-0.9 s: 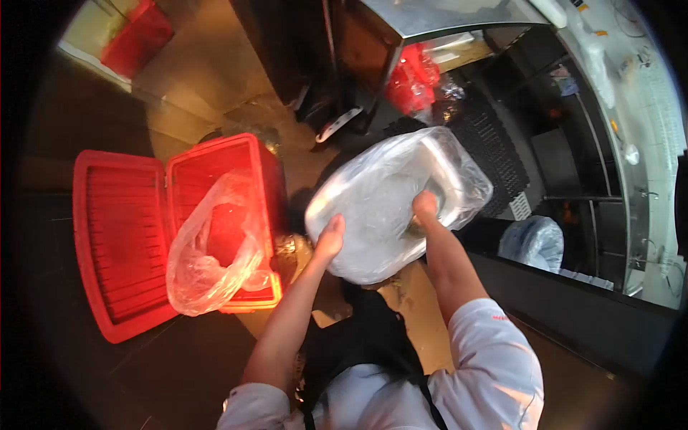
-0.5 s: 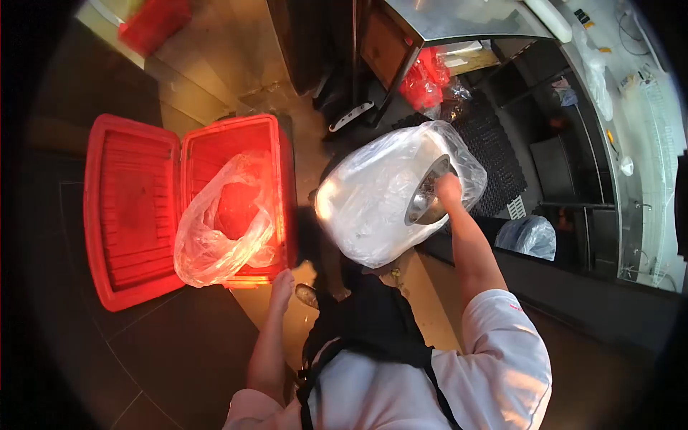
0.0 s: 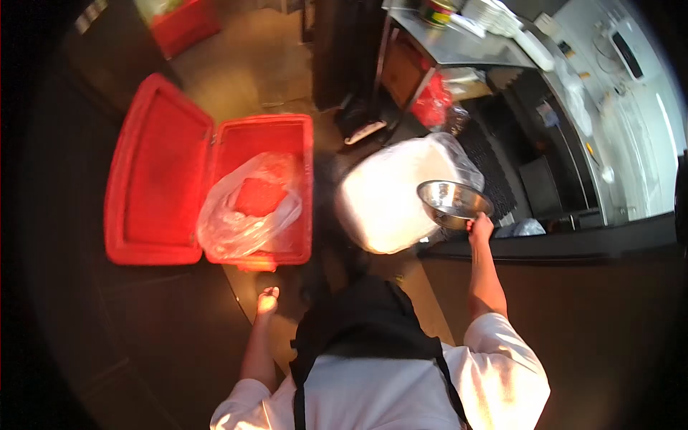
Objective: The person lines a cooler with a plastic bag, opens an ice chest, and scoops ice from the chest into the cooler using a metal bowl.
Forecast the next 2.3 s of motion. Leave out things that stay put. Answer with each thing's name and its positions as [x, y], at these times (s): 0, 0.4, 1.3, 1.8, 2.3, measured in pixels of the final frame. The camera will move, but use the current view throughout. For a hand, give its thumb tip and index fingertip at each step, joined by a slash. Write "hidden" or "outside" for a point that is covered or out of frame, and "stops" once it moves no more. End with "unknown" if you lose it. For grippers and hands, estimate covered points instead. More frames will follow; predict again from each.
metal bowl: [454, 203] [394, 194] [248, 174] [251, 184] [263, 212]
translucent plastic ice bag: [249, 207] [249, 207] [247, 218] [245, 215] [243, 220]
left hand: [277, 286]/[276, 287] [246, 319]/[249, 321] [232, 231]/[241, 235] [229, 215]/[229, 213] [224, 233]/[225, 233]
right hand: [479, 211]/[475, 214] [425, 198]/[420, 203] [253, 172]/[255, 170] [255, 185]/[251, 181] [268, 202]/[259, 195]

